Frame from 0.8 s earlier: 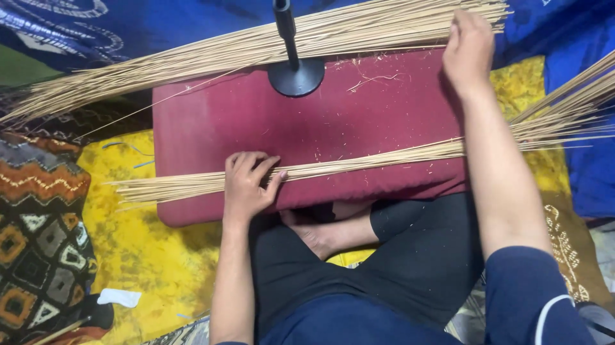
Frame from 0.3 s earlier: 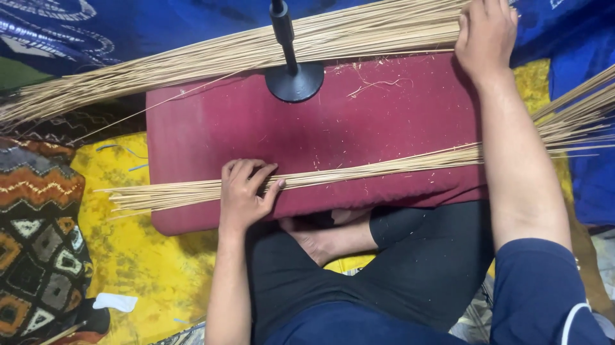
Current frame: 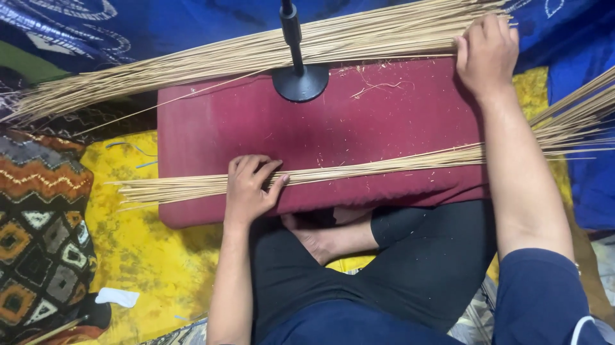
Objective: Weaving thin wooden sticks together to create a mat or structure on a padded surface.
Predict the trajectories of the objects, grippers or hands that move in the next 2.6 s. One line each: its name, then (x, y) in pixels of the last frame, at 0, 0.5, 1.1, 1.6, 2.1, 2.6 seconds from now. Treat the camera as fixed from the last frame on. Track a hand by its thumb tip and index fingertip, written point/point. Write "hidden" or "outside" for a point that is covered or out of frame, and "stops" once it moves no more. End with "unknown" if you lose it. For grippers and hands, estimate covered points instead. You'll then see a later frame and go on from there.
single thin wooden stick: hidden hidden hidden (292, 8) outside (399, 45)
right hand: (459, 37)/(470, 36) (458, 39)/(448, 27) (459, 29)/(460, 27) (477, 56)/(465, 45) (522, 53)/(512, 56) (389, 125)/(383, 123)

